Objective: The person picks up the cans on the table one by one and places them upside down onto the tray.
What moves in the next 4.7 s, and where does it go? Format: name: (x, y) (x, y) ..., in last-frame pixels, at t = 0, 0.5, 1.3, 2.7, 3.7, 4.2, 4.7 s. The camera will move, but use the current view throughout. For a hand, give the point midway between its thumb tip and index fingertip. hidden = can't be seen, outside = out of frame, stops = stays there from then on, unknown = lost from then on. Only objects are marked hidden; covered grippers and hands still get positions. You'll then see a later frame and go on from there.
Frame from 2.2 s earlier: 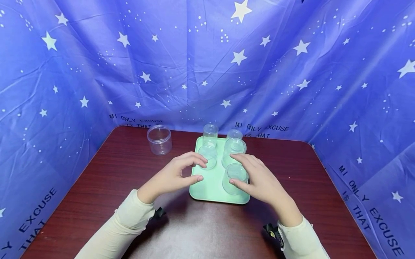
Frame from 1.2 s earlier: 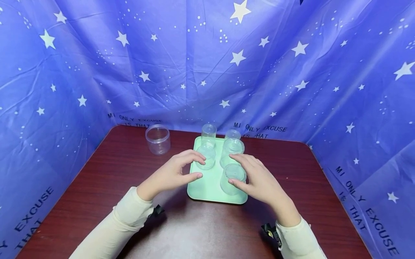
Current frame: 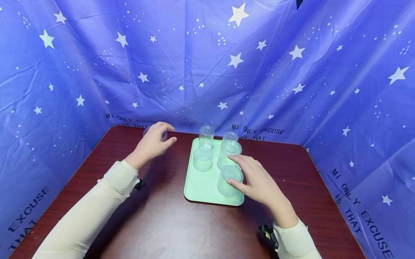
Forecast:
clear plastic jar: (155, 140) (155, 140) (157, 141) (163, 139) (167, 138) (170, 136) (176, 141)
left hand: (180, 135) (173, 128) (168, 131) (170, 127) (170, 127) (171, 126) (176, 130)

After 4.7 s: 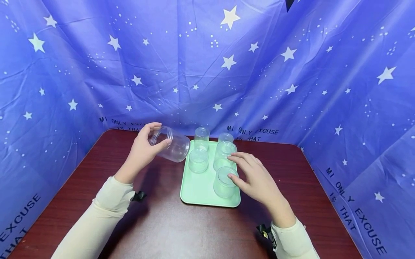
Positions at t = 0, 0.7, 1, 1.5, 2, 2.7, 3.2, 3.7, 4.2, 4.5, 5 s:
clear plastic jar: (170, 144) (181, 150) (185, 153) (190, 157) (194, 160) (198, 164) (202, 165) (204, 165) (207, 167) stops
left hand: (170, 133) (179, 139) (181, 142) (185, 146) (188, 149) (192, 150) (193, 151) (194, 152) (198, 155) stops

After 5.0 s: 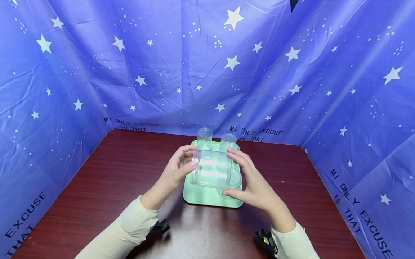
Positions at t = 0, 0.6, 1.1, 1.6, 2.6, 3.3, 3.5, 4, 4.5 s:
clear plastic jar: (211, 169) (215, 169) (213, 169) (212, 166) (211, 163) (208, 163) (206, 165) (199, 167) (198, 170)
left hand: (202, 156) (206, 160) (205, 161) (202, 158) (194, 153) (193, 151) stops
right hand: (232, 175) (234, 174) (233, 172) (233, 166) (226, 160) (218, 158) (214, 159) (205, 160) (202, 162)

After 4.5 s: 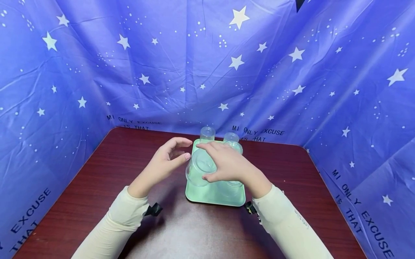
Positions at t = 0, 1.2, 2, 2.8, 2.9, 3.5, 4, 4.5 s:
clear plastic jar: (201, 168) (201, 178) stops
left hand: (196, 149) (196, 152) (197, 156) (198, 158) (198, 158) (198, 158) stops
right hand: (205, 161) (202, 169) stops

